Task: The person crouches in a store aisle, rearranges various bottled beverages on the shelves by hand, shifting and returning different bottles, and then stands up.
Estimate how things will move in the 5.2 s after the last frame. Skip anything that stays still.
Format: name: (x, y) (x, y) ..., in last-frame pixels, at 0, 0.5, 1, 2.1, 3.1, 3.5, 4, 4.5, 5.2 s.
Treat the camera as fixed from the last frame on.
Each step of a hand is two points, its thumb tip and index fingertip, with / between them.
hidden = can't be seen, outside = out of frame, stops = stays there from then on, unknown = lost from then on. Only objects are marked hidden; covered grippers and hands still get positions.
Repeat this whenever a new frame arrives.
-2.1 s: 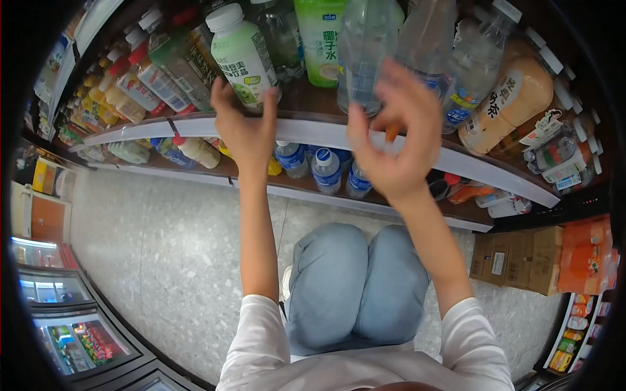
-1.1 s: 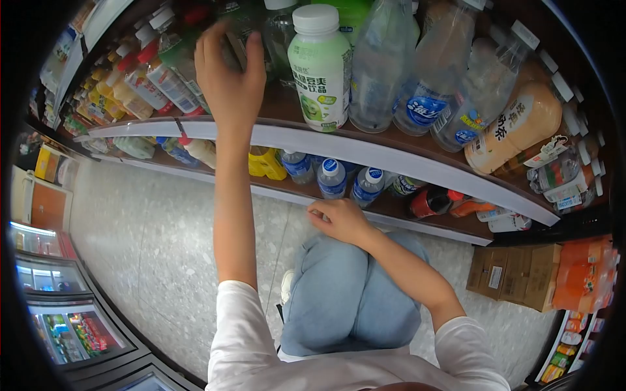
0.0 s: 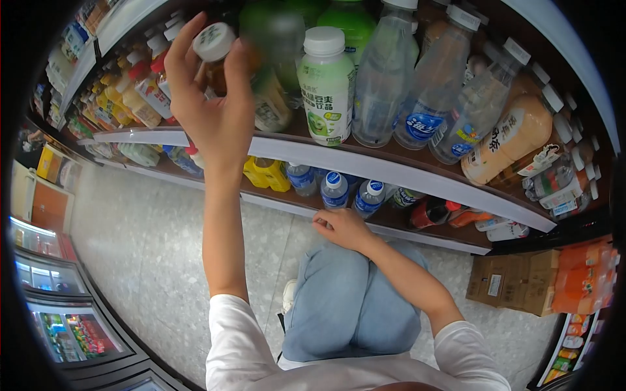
jasmine tea bottle with green label: (252, 88) (280, 76) (270, 76) stops
jasmine tea bottle with green label: (193, 72) (193, 72) (193, 72) (162, 121) (162, 108) (163, 101) (164, 97) (141, 65) (150, 91)
bright green coconut water bottle: hidden hidden (229, 45) (248, 45) (210, 62) (201, 72) (189, 83) (198, 93) (222, 69)
left hand: (245, 42)/(203, 18) (271, 27)/(246, 8) (188, 67)/(170, 60) (178, 127)/(149, 106) (179, 112)/(146, 94) (178, 99)/(148, 81) (178, 97)/(150, 76) (154, 65)/(132, 41) (168, 96)/(139, 67)
right hand: (318, 227)/(318, 222) (311, 221)/(311, 218) (274, 209)/(272, 203) (236, 26)/outside (207, 46)/(217, 11) (194, 58)/(213, 22) (173, 65)/(204, 36) (195, 96)/(185, 63) (201, 37)/outside

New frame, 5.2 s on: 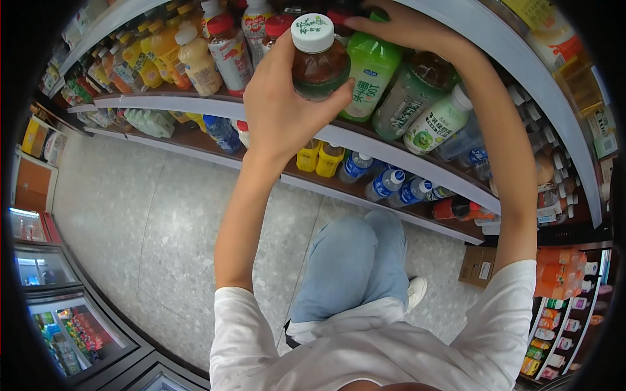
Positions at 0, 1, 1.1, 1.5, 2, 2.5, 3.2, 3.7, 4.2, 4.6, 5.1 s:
jasmine tea bottle with green label: (320, 66) (318, 81) (317, 79) (315, 78) (306, 80) (307, 82) (386, 188) (410, 221) (381, 224) (352, 195) (340, 193)
left hand: (348, 85)/(314, 30) (341, 97)/(305, 43) (340, 96)/(303, 42) (340, 93)/(300, 40) (335, 96)/(287, 48) (341, 104)/(287, 56) (389, 211)/(386, 150) (386, 224)/(387, 187) (327, 21)/(328, 23) unknown
right hand: (352, 26)/outside (361, 14)/outside (362, 11)/outside (368, 11)/outside (372, 14)/outside (403, 25)/outside (407, 236)/(423, 174) (393, 244)/(415, 207) (372, 250)/(384, 233) (341, 218)/(346, 199) (329, 216)/(334, 188)

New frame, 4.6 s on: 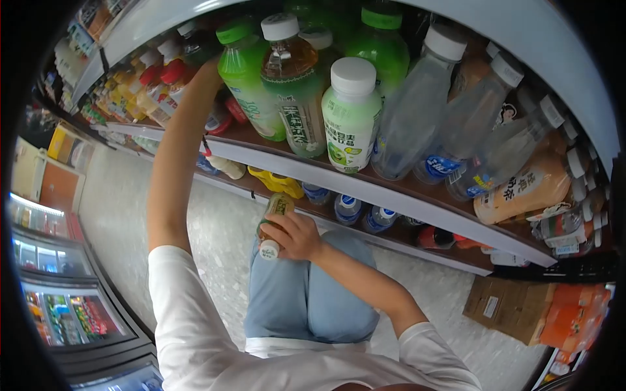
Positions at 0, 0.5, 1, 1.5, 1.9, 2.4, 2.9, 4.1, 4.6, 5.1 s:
jasmine tea bottle with green label: (276, 223) (272, 219) (275, 220) (275, 219) (271, 220) (268, 219) (275, 219) (258, 93) stops
bright green coconut water bottle: (252, 83) (252, 83) (252, 83) (252, 83) (258, 85) (277, 69) (282, 73) hidden hidden hidden
silver Red Bull bottle with red cap: (186, 86) (186, 86) (186, 86) (186, 86) (186, 86) (186, 86) (186, 86) (186, 86) (186, 86) (212, 98)
right hand: (265, 246)/(263, 227) (265, 242)/(262, 214) (272, 244)/(266, 215) (270, 243)/(265, 214) (266, 237)/(263, 214) (265, 237)/(260, 214) (267, 233)/(274, 206) (267, 224)/(269, 222) (262, 232)/(264, 230) (263, 232)/(266, 230)

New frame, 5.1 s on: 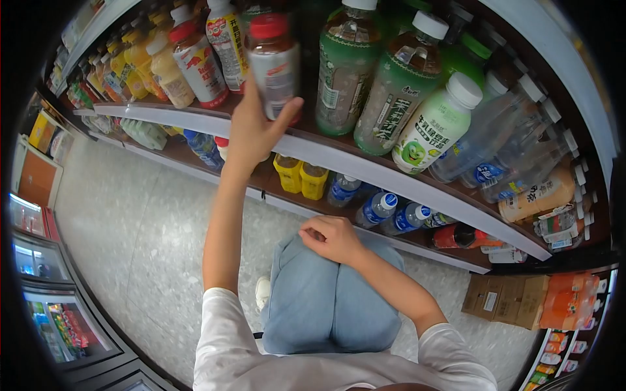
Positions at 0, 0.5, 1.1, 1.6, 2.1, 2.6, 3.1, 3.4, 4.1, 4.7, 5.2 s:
pale green mung bean milk bottle: (435, 125) (435, 125) (435, 125) (435, 125) (435, 125) (435, 125) (435, 125) (435, 125) (435, 125) (434, 128) (432, 144)
silver Red Bull bottle with red cap: (275, 70) (299, 55) (305, 48) (303, 46) (307, 54) stops
jasmine tea bottle with green label: (288, 47) (288, 47) (288, 47) (288, 47) (282, 41) (285, 45) (319, 70) (304, 66) (293, 66) (270, 65) (233, 71)
left hand: (298, 100)/(261, 71) (308, 87)/(283, 71) (302, 92)/(288, 86) (312, 83)/(295, 84) (295, 35)/(249, 11) (296, 27)/(243, 5) (316, 56)/(284, 12) (315, 81)/(293, 61) (306, 91)/(274, 63) (293, 92)/(251, 66) (271, 93)/(227, 71)

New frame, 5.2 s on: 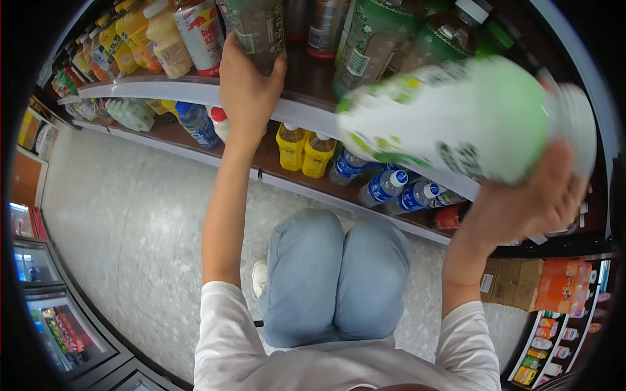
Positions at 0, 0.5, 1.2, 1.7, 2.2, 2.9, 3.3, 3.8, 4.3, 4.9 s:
pale green mung bean milk bottle: (465, 119) (311, 40) (369, 54) stops
jasmine tea bottle with green label: (254, 24) (234, 28) (215, 57) (225, 29) (265, 20) (307, 21) (321, 24) (311, 9) (288, 14) outside
left hand: (284, 59)/(236, 33) (259, 60)/(213, 38) (309, 78)/(254, 54) (288, 56)/(242, 34) (293, 57)/(253, 30) (298, 70)/(296, 31) (311, 77)/(294, 28) (302, 58)/(272, 26) (276, 42)/(263, 23) outside
right hand: (554, 141)/(561, 119) (320, 9)/outside (317, 236)/(317, 229) (323, 230)/(322, 227) (313, 225)/(311, 217) (294, 206)/(288, 205) (292, 209)/(285, 208) (375, 177)/(370, 176) (429, 160)/(409, 157) (423, 157)/(399, 158)

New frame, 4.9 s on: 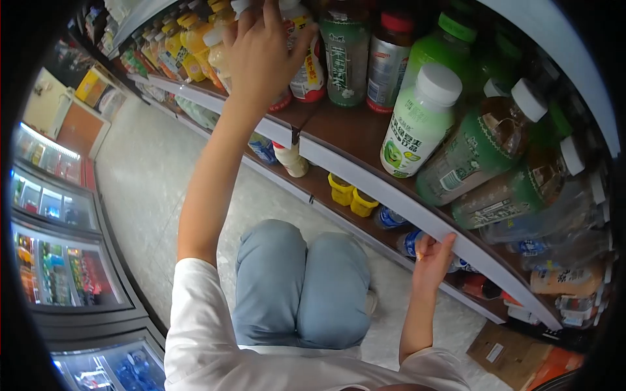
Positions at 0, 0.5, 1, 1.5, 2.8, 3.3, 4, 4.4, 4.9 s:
white drink bottle with red and yellow label: (304, 57) (314, 95) (376, 67) (325, 70) stops
silver Red Bull bottle with red cap: (278, 96) (278, 96) (278, 96) (278, 96) (336, 79) stops
small cream-colored drink bottle: (220, 59) (220, 59) (220, 59) (220, 59) (220, 59) (220, 59) (250, 64) (307, 51) (314, 48)
left hand: (305, 30)/outside (328, 104)/(292, 63) (402, 77)/(361, 18) (253, 57)/(220, 52) (338, 131)/(318, 81) (284, 80)/(259, 48) (259, 84)/(234, 64) (317, 85)/(284, 46) (310, 82)/(299, 89)
right hand: (455, 234)/(434, 227) (306, 246)/(300, 249) (298, 223)/(294, 223) (294, 216)/(292, 216) (282, 215)/(282, 212) (280, 209)/(280, 208) (281, 210)/(282, 211) (279, 210)/(280, 208) (276, 211)/(278, 203)

